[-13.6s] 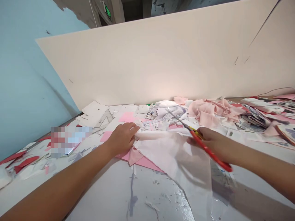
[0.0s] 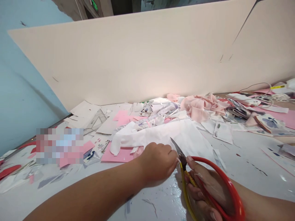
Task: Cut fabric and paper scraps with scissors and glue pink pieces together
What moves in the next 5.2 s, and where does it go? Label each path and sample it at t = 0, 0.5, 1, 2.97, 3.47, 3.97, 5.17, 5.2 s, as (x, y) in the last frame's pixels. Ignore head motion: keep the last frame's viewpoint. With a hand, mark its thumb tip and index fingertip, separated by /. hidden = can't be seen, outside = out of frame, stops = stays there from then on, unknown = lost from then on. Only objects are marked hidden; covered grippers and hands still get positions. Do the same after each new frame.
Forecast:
scissors with red and yellow handles: (193, 174) (195, 176) hidden hidden hidden (193, 147) (184, 141) (184, 142)
white fabric piece: (168, 138) (170, 139) (163, 137) (163, 135) (162, 135) (163, 135) (159, 133) (159, 133)
left hand: (171, 157)/(167, 158) (143, 130)/(141, 129) (126, 134)/(137, 127) (150, 153)/(151, 156) (149, 154)/(151, 156) (148, 153)/(151, 155) (153, 154)/(154, 154) (153, 154)/(154, 154)
right hand: (185, 168)/(195, 189) (184, 157)/(188, 183) unknown

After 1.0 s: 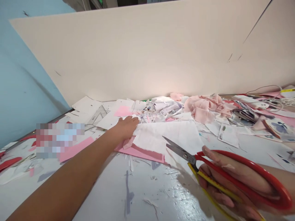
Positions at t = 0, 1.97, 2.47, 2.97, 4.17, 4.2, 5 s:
scissors with red and yellow handles: hidden hidden hidden (197, 148) (189, 143) (189, 143) (187, 144)
white fabric piece: (166, 136) (167, 135) (166, 134) (166, 135) (162, 132) stops
left hand: (128, 132)/(139, 125) (152, 153)/(153, 156) (151, 153)/(153, 156) (150, 152)/(153, 155) (155, 154)/(156, 154) (155, 154)/(156, 154) (155, 154)/(155, 157)

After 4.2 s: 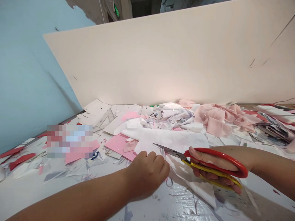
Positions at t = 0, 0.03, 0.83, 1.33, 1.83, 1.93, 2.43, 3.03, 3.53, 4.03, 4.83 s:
scissors with red and yellow handles: (200, 161) (200, 162) (197, 162) (198, 160) (199, 160) (199, 160) (184, 154) (182, 156) (181, 154) (176, 151) (171, 150)
right hand: (185, 145)/(200, 178) (185, 145)/(199, 177) (186, 153)/(201, 175) (186, 144)/(199, 174) unknown

